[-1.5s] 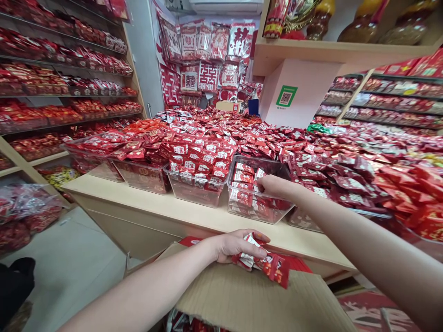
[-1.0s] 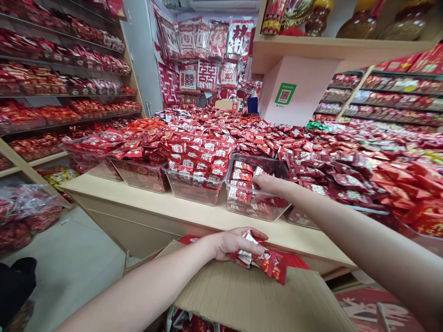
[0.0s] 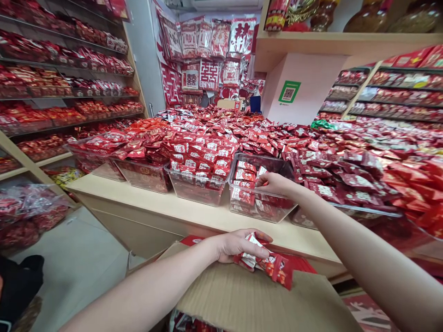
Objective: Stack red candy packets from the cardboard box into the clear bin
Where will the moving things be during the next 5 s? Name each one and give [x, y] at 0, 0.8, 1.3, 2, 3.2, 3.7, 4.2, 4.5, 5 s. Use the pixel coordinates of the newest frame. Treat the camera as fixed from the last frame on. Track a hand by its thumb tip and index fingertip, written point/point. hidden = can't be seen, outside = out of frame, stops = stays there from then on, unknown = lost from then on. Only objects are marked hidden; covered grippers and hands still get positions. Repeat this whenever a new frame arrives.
bunch of red candy packets: [267, 262] [267, 262] [266, 263] [268, 272] stops
left hand: [269, 257]/[271, 242] [268, 258]/[271, 242] [268, 259]/[271, 243] [267, 269]/[270, 253] stops
right hand: [257, 191]/[259, 189] [264, 197]/[268, 193] [283, 170]/[285, 167] [279, 194]/[278, 197] [275, 205]/[277, 200] [277, 182]/[274, 183] [276, 185]/[275, 184] [276, 180]/[274, 179] [273, 183]/[272, 187]

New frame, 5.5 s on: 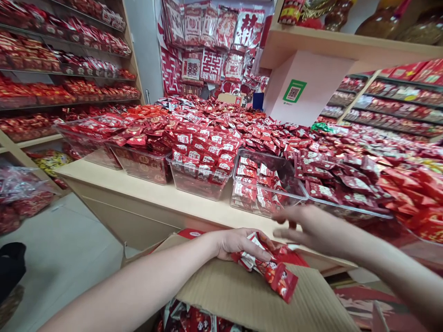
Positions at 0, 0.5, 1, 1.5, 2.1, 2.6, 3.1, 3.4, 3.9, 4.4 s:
bunch of red candy packets: [268, 267] [259, 249] [248, 240] [230, 235] [228, 234] [228, 234] [244, 229] [244, 231] [246, 232] [242, 224]
red and white candy packet: [280, 250] hidden hidden hidden [255, 231] [285, 215] [260, 220] [258, 223] [260, 222] [258, 219]
left hand: [270, 261]/[271, 247] [262, 246]/[260, 235] [252, 238]/[251, 226] [234, 235]/[234, 223] [231, 231]/[233, 221] [232, 232]/[235, 221] [258, 229]/[256, 219] [257, 231]/[255, 224] [257, 228]/[252, 224] [256, 217]/[249, 216]
right hand: [276, 229]/[271, 223] [284, 251]/[280, 239] [259, 244]/[256, 241] [252, 239]/[243, 236] [262, 233]/[258, 236] [288, 216]/[292, 210] [258, 226]/[251, 219] [257, 230]/[253, 221] [264, 229]/[258, 224] [263, 220]/[261, 219]

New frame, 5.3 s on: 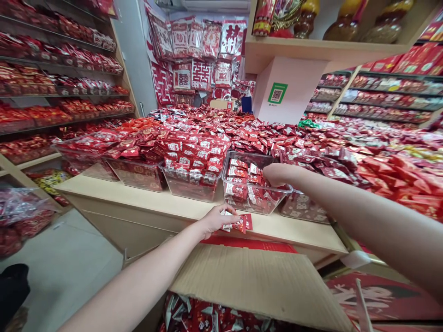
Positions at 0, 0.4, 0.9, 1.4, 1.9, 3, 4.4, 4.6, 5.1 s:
red and white candy packet: [253, 183] [256, 172] [253, 172] [253, 172] hidden [257, 171] hidden hidden hidden
red and white candy packet: hidden hidden hidden hidden hidden [253, 215] [262, 162] stops
left hand: [242, 219]/[237, 217] [242, 220]/[236, 217] [241, 220]/[236, 218] [241, 221]/[236, 218] [241, 221]/[236, 218] [242, 223]/[243, 207] [236, 222]/[235, 208] [235, 223]/[235, 210] [236, 227]/[237, 214]
right hand: [275, 184]/[271, 185] [270, 193]/[266, 188] [258, 195]/[256, 190] [252, 195]/[252, 188] unknown

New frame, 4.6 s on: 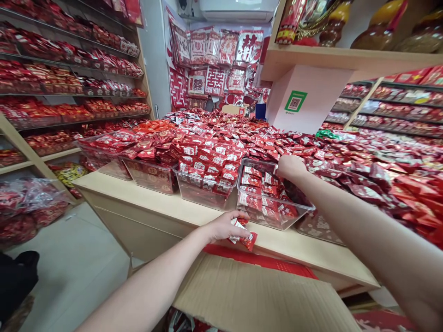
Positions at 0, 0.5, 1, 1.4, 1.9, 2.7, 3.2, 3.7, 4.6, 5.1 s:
bunch of red candy packets: [244, 236] [243, 239] [244, 238] [244, 238] [244, 238] [243, 239] [243, 238] [244, 231] [232, 218] [231, 220]
red and white candy packet: [276, 171] [279, 171] [267, 167] [260, 173] [262, 173] [267, 181] [272, 179] stops
red and white candy packet: hidden hidden hidden hidden hidden hidden hidden [260, 236] [272, 213] [278, 203]
left hand: [251, 235]/[249, 220] [251, 241]/[251, 225] [251, 241]/[251, 225] [251, 241]/[250, 224] [251, 240]/[250, 224] [251, 242]/[250, 225] [250, 240]/[250, 224] [256, 231]/[255, 211] [246, 216]/[242, 210] [244, 220]/[241, 212]
right hand: [282, 167]/[281, 165] [287, 170]/[285, 169] [273, 168]/[269, 168] [257, 175]/[256, 174] [261, 169]/[261, 170] [268, 179]/[268, 177] [277, 171]/[277, 172] [265, 240]/[263, 234] [283, 213]/[281, 218] [283, 170]/[283, 169]

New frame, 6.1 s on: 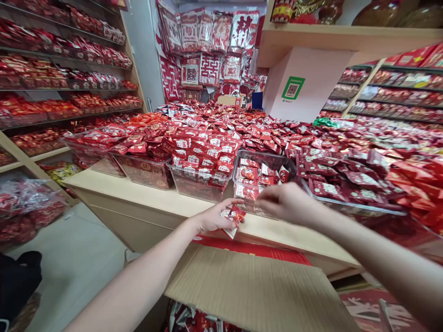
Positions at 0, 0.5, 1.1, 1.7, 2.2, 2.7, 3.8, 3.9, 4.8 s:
red and white candy packet: hidden [248, 208] [264, 181] [263, 166] [263, 169] [262, 169] [267, 169] stops
red and white candy packet: hidden hidden [226, 216] [224, 216] [224, 216] [226, 216] [221, 217] [222, 217] [237, 203]
left hand: [239, 229]/[244, 203] [243, 219]/[240, 207] [238, 210]/[235, 209] [235, 212]/[233, 209] [237, 213]/[233, 209] [238, 214]/[234, 210] [231, 200]/[237, 211] [228, 196]/[239, 208] [240, 200]/[235, 190]
right hand: [257, 197]/[258, 199] [250, 211]/[248, 215] [270, 184]/[271, 174] [267, 165]/[267, 163] [262, 167]/[267, 164] [260, 164]/[264, 164] [255, 158]/[254, 161] [241, 185]/[243, 189] [239, 211]/[238, 206]

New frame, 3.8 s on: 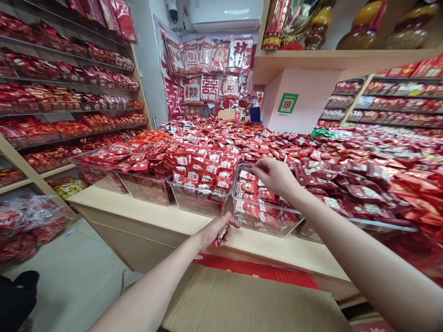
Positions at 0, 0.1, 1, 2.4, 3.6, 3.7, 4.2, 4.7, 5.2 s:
red and white candy packet: [222, 235] [223, 235] [238, 221] hidden hidden hidden hidden hidden hidden
left hand: [231, 216]/[238, 228] [228, 213]/[241, 225] [240, 218]/[235, 206] [239, 234]/[237, 230] [238, 231]/[235, 229] stops
right hand: [254, 173]/[254, 176] [241, 202]/[244, 206] [240, 229]/[239, 224] unknown

